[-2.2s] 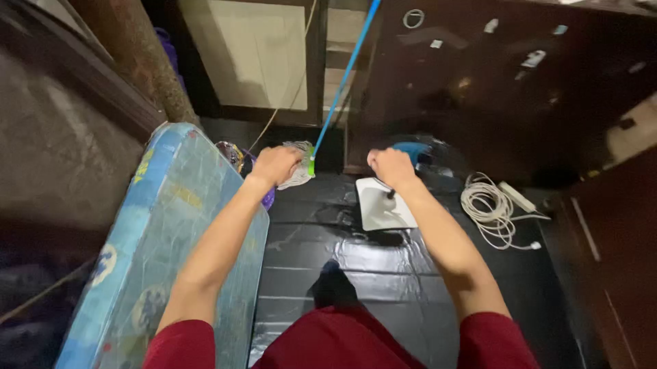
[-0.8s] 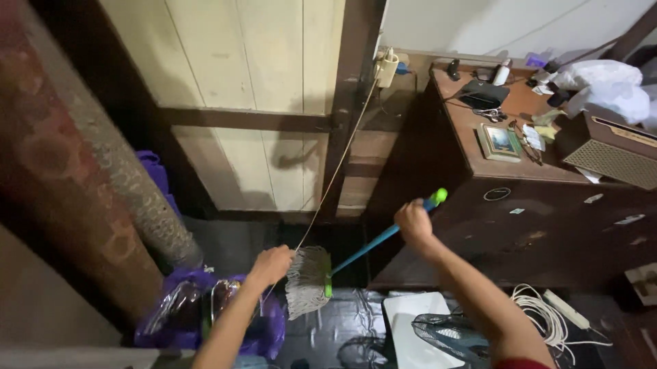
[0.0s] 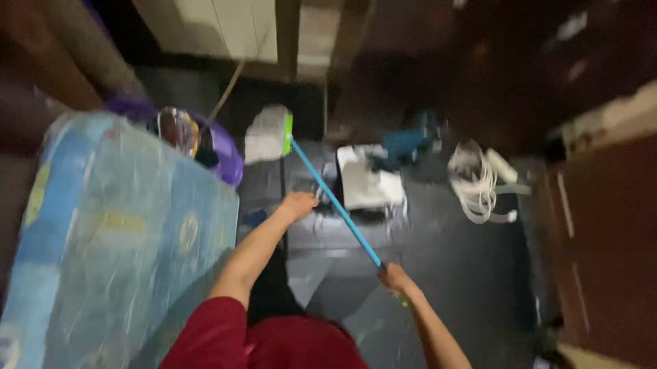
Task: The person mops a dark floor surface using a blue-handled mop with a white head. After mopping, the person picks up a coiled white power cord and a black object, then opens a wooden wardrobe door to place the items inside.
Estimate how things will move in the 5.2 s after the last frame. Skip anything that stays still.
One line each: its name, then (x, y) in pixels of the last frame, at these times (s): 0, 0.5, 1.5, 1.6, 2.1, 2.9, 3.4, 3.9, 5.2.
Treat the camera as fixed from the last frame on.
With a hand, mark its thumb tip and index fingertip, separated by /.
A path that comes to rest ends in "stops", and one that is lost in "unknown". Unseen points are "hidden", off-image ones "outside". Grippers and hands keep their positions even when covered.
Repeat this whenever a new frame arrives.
blue-handled mop with white head: (315, 175) (326, 218) (305, 155) (305, 165) (331, 236) (297, 158) (319, 241) (294, 183) (315, 209)
left hand: (310, 207)/(313, 207) (334, 275)/(348, 263) (259, 254)/(266, 246) (270, 267)/(281, 252) (377, 330)/(379, 322) (268, 249)/(271, 239) (361, 327)/(365, 321) (293, 269)/(304, 251) (341, 271)/(356, 251)
right hand: (379, 274)/(382, 276) (370, 323)/(363, 309) (317, 220)/(322, 224) (328, 239)/(329, 235) (396, 361)/(394, 343) (314, 211)/(320, 212) (380, 360)/(379, 345) (329, 253)/(327, 258) (378, 297)/(365, 286)

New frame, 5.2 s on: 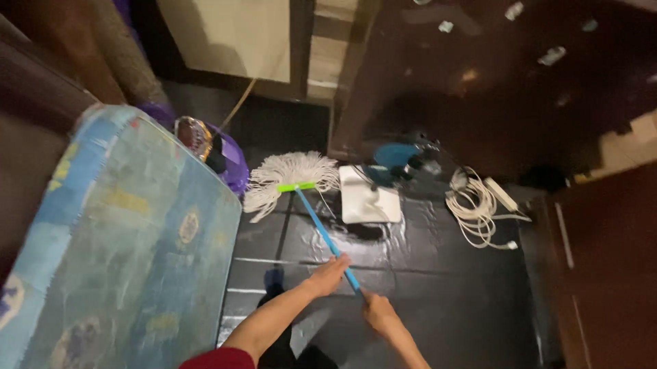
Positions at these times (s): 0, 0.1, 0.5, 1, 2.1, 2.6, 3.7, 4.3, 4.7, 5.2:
blue-handled mop with white head: (313, 215) (307, 199) (302, 151) (320, 211) (280, 155) (314, 223) (305, 159) (332, 236) (324, 192) (322, 158)
left hand: (334, 278)/(350, 259) (325, 265)/(332, 245) (262, 249)/(273, 232) (359, 269)/(367, 246) (265, 223)/(269, 216) (360, 280)/(366, 272) (265, 251)/(274, 238) (360, 292)/(369, 288) (321, 260)/(332, 244) (245, 246)/(264, 233)
right hand: (368, 305)/(356, 294) (354, 272)/(348, 263) (313, 209)/(315, 210) (386, 286)/(379, 289) (306, 215)/(308, 207) (377, 296)/(371, 279) (309, 212)/(320, 210) (375, 318)/(371, 312) (358, 253)/(353, 251) (331, 207)/(332, 213)

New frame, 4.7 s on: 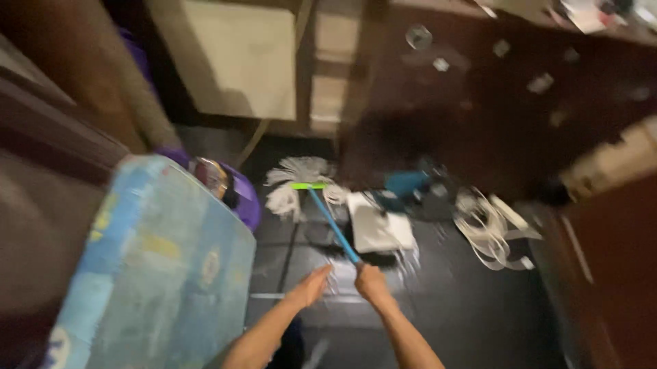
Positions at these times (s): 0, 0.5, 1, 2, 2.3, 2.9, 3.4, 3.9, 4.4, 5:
blue-handled mop with white head: (325, 212) (322, 179) (325, 244) (296, 188) (291, 204) (326, 269) (304, 184) (298, 198) (338, 270) (314, 215)
left hand: (325, 282)/(335, 264) (249, 271)/(268, 257) (366, 295)/(380, 277) (254, 287)/(265, 275) (281, 281)/(286, 267) (369, 312)/(378, 305) (280, 273)/(284, 259) (276, 273)/(279, 261) (371, 321)/(377, 321) (309, 278)/(326, 261)
right hand: (363, 272)/(358, 271) (334, 227)/(334, 234) (397, 321)/(391, 314) (323, 236)/(326, 237) (339, 264)/(343, 263) (401, 340)/(393, 324) (340, 219)/(338, 223) (329, 251)/(330, 254) (399, 354)/(389, 335) (349, 277)/(346, 279)

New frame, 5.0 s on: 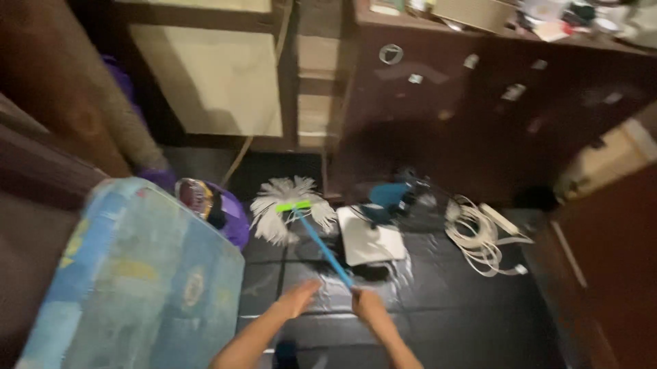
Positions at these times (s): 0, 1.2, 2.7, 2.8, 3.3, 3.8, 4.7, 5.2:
blue-handled mop with white head: (313, 235) (355, 301) (321, 221) (326, 237) (332, 247) (320, 183) (345, 259) (303, 216)
left hand: (313, 299)/(328, 280) (393, 344)/(391, 342) (323, 278)/(321, 274) (343, 291)/(351, 268) (364, 293)/(370, 295) (290, 261)/(294, 250) (400, 306)/(401, 302) (307, 286)/(315, 267)
right hand: (353, 294)/(350, 297) outside/(419, 366) (364, 277)/(360, 268) (380, 294)/(375, 284) (393, 324)/(381, 307) (347, 226)/(344, 219) (435, 324)/(421, 310) (354, 254)/(349, 251)

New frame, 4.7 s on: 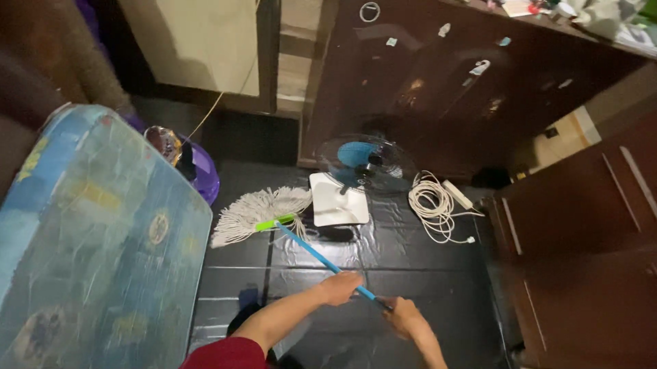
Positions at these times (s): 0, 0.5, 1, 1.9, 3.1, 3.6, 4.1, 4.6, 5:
blue-handled mop with white head: (304, 245) (264, 198) (249, 169) (316, 273) (296, 228) (320, 278) (269, 229) (283, 262) (325, 323)
left hand: (355, 293)/(357, 290) (264, 270)/(274, 252) (207, 274)/(212, 265) (367, 313)/(365, 311) (307, 276)/(316, 266) (364, 303)/(372, 292) (275, 303)/(286, 300) (300, 310)/(308, 291) outside/(373, 367)
right hand: (386, 312)/(376, 298) (314, 240)/(310, 236) (283, 226)/(288, 214) (402, 334)/(387, 318) (355, 281)/(352, 272) (416, 331)/(402, 317) (324, 279)/(320, 270) (357, 322)/(347, 311) outside

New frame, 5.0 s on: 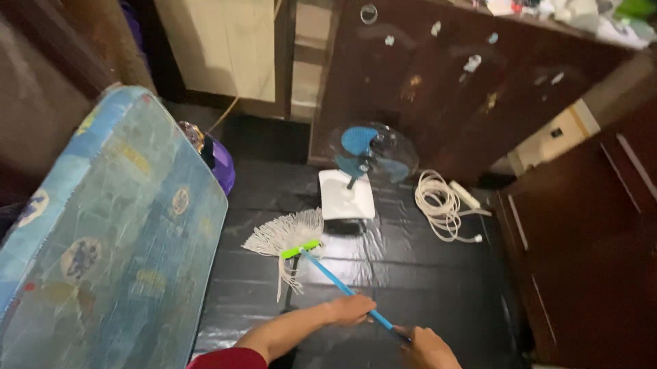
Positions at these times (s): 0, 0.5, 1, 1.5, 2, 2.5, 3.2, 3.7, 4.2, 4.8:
blue-handled mop with white head: (326, 272) (313, 236) (298, 197) (335, 272) (336, 252) (314, 200) (349, 265) (319, 223) (311, 200) (357, 293)
left hand: (374, 321)/(370, 314) (328, 282)/(347, 271) (276, 256)/(284, 247) (376, 329)/(375, 324) (373, 305)/(373, 301) (300, 245)/(304, 243) (391, 318)/(396, 313) (344, 275)/(359, 270) (288, 253)/(294, 250) (399, 350)/(395, 344)
right hand: (403, 347)/(392, 330) (359, 302)/(359, 296) (329, 254)/(327, 252) (399, 348)/(396, 340) (396, 321)/(391, 314) (335, 261)/(334, 256) (419, 330)/(415, 325) (361, 296)/(361, 288) (337, 254)/(337, 249) outside/(433, 366)

